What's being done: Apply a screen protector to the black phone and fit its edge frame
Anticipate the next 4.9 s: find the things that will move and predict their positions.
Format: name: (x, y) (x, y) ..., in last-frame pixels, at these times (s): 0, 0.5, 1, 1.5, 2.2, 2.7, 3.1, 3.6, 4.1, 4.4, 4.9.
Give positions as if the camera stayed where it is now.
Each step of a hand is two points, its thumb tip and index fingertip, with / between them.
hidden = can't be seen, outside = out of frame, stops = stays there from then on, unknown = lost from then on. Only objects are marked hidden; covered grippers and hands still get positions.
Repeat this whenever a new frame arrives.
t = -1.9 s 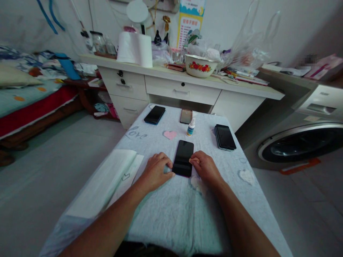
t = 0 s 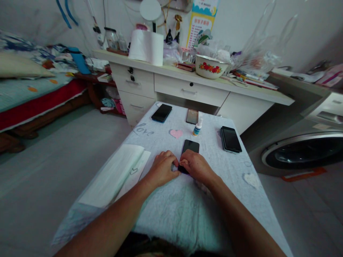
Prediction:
right hand: (182, 161)/(181, 165) (183, 162)/(181, 167) (185, 147)/(184, 148) (183, 156)/(182, 159) (183, 160)/(180, 165) (185, 143)/(184, 145) (187, 138)/(185, 141) (186, 148)/(184, 151) (187, 154)/(184, 155) (187, 154)/(185, 156) (187, 156)/(185, 160)

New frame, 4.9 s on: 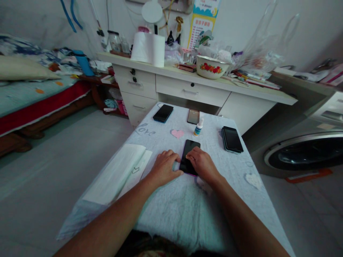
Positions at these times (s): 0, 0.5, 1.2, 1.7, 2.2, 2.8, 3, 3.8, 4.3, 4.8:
right hand: (188, 156)/(186, 160) (189, 153)/(188, 155) (190, 146)/(188, 147) (185, 155)/(183, 158) (187, 138)/(186, 140) (183, 151)/(183, 154) (183, 157)/(181, 161) (184, 171)/(182, 175) (183, 170)/(181, 173) (184, 154)/(183, 157)

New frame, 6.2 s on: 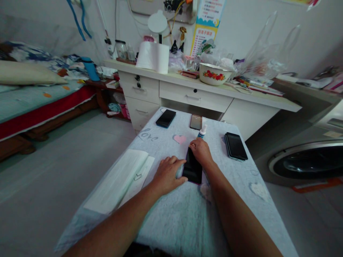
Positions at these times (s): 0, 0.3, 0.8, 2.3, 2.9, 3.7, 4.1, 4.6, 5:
right hand: (191, 145)/(190, 146) (197, 147)/(197, 148) (203, 148)/(201, 150) (200, 147)/(198, 149) (194, 145)/(192, 148) (189, 148)/(187, 151) (191, 146)/(190, 148) (193, 146)/(192, 148) (194, 146)/(193, 148)

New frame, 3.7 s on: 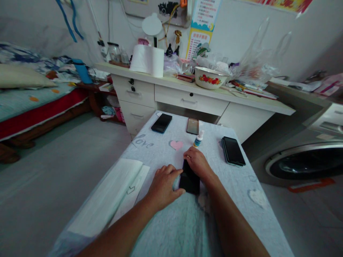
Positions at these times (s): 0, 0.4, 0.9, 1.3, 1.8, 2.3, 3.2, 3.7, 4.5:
right hand: (186, 155)/(184, 158) (188, 152)/(187, 155) (190, 152)/(189, 154) (192, 152)/(190, 154) (201, 156)/(199, 157) (200, 156)/(198, 156) (186, 156)/(184, 159) (196, 153)/(193, 155) (199, 157)/(197, 158)

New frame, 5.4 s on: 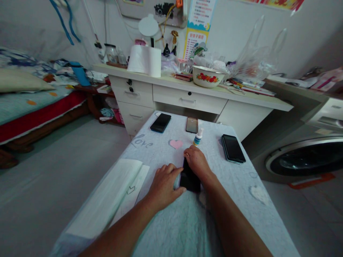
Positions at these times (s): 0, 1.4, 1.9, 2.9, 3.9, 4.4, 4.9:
right hand: (186, 153)/(184, 156) (200, 154)/(199, 154) (200, 160)/(198, 160) (185, 157)/(184, 159) (199, 157)/(198, 157) (193, 160)/(192, 161) (189, 157)/(187, 158)

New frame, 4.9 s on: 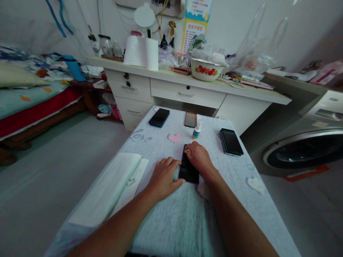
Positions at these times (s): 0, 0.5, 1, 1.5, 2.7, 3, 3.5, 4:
right hand: (187, 150)/(186, 151) (186, 149)/(185, 151) (194, 149)/(193, 150) (184, 155)/(183, 156) (197, 145)/(196, 146) (199, 147)/(199, 147) (199, 155)/(197, 155) (199, 151)/(197, 151)

